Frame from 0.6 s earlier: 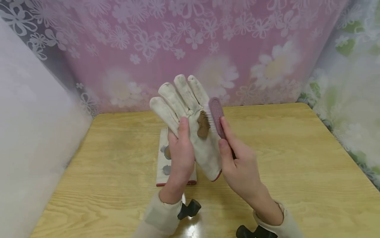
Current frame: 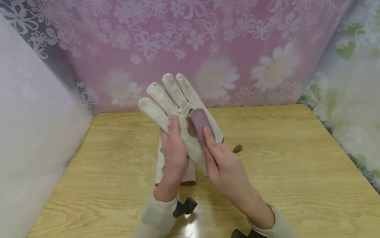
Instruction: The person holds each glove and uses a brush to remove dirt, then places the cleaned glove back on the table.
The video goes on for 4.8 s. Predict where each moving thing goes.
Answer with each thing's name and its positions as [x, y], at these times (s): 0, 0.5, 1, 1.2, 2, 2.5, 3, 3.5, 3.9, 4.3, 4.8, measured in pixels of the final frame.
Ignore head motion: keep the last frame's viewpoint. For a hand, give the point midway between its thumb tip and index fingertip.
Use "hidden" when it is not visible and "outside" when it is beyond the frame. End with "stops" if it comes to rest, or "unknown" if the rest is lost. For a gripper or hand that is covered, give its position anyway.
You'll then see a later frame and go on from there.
cream work glove with red cuff trim: [187, 124] [195, 127] [192, 125] [197, 126] [209, 134] [192, 122] [201, 127] [186, 120] [203, 128] [191, 123] [206, 129]
pink scrub brush: [203, 128] [213, 123] [220, 125] [211, 128] [220, 121] [204, 129] [228, 118] [195, 139] [215, 122] [201, 134] [218, 124]
large brown dirt clump: [192, 124] [203, 125] [196, 122] [200, 129] [215, 136] [194, 124] [208, 125] [191, 121] [207, 126] [190, 127] [211, 135]
left hand: [175, 108] [186, 111] [180, 110] [184, 111] [198, 115] [179, 109] [193, 112] [177, 109] [198, 113] [178, 109] [195, 113]
right hand: [209, 139] [219, 133] [225, 136] [218, 139] [224, 131] [212, 139] [233, 126] [206, 145] [223, 130] [208, 145] [221, 135]

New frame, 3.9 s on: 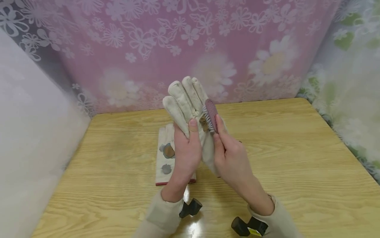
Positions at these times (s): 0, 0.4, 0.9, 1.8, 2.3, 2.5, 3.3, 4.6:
cream work glove with red cuff trim: [200, 125] [188, 121] [203, 126] [211, 146] [211, 145] [205, 144] [206, 147] [189, 135]
pink scrub brush: [212, 119] [198, 132] [215, 121] [218, 121] [223, 126] [209, 137] [220, 140] [209, 142]
large brown dirt clump: [204, 124] [187, 125] [208, 132] [212, 137] [208, 134] [207, 134] [202, 133] [188, 127]
left hand: [194, 111] [174, 107] [191, 111] [205, 115] [200, 116] [197, 114] [196, 115] [173, 106]
right hand: [220, 127] [205, 142] [218, 131] [224, 126] [231, 136] [219, 145] [231, 150] [216, 150]

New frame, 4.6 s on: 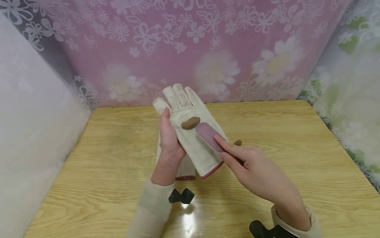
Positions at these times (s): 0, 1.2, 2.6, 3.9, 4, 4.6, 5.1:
cream work glove with red cuff trim: [191, 130] [199, 123] [213, 145] hidden hidden [220, 147] [211, 143]
pink scrub brush: [212, 138] [209, 123] [211, 128] [200, 137] [198, 133] [216, 122] [220, 132]
large brown dirt clump: [191, 123] [203, 130] hidden [182, 130] [182, 131] [213, 133] [210, 137]
left hand: [177, 101] [196, 106] [204, 115] unknown
right hand: [219, 146] [215, 131] [220, 138] [208, 145] [208, 143] [225, 126] [227, 140]

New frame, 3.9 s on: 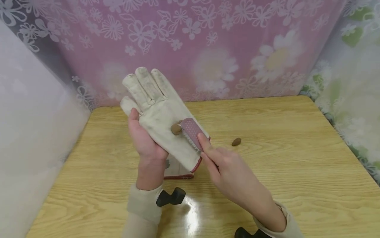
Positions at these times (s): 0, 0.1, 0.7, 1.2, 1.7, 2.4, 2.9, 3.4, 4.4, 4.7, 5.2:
cream work glove with red cuff trim: hidden hidden [217, 146] [208, 142] [171, 118] [179, 123] [196, 126] [206, 136] [207, 132] [203, 129] [210, 136]
pink scrub brush: [195, 136] [193, 132] [212, 119] [215, 130] [200, 129] [200, 125] [209, 119] [211, 119] [226, 112] [224, 123] [217, 120]
large brown dirt clump: [176, 129] [176, 129] [209, 131] [206, 135] [190, 125] [191, 124] [201, 123] [208, 131] [213, 125] [208, 123] [207, 128]
right hand: [203, 143] [203, 142] [221, 124] [223, 138] [207, 136] [208, 130] [216, 128] [217, 130] [233, 115] [231, 123] [224, 123]

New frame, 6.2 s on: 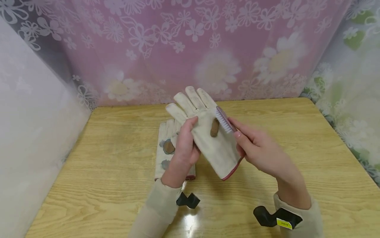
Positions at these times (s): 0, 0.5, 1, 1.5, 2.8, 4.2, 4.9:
cream work glove with red cuff trim: [211, 133] [203, 126] [202, 131] [199, 129] [196, 127] [197, 127] [217, 146]
pink scrub brush: [226, 123] [212, 124] [214, 120] [210, 124] [205, 134] [214, 128] [232, 130]
large brown dirt clump: [215, 128] [208, 131] [211, 128] [206, 129] hidden [202, 127] [226, 135]
left hand: [205, 114] [200, 111] [199, 113] [191, 108] [184, 104] [193, 108] [220, 129]
right hand: [232, 125] [219, 128] [224, 125] [218, 130] [215, 145] [222, 133] [237, 132]

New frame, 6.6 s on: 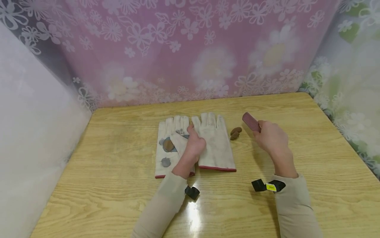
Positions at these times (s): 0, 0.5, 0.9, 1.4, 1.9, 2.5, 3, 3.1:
pink scrub brush: [253, 124] [253, 122] [252, 121] [253, 118] stops
left hand: [200, 132] [202, 130] [166, 126] [161, 145] [159, 142] [166, 134] [168, 135] [164, 132]
right hand: [259, 130] [259, 129] [257, 128] [259, 127] [260, 127] [261, 122] stops

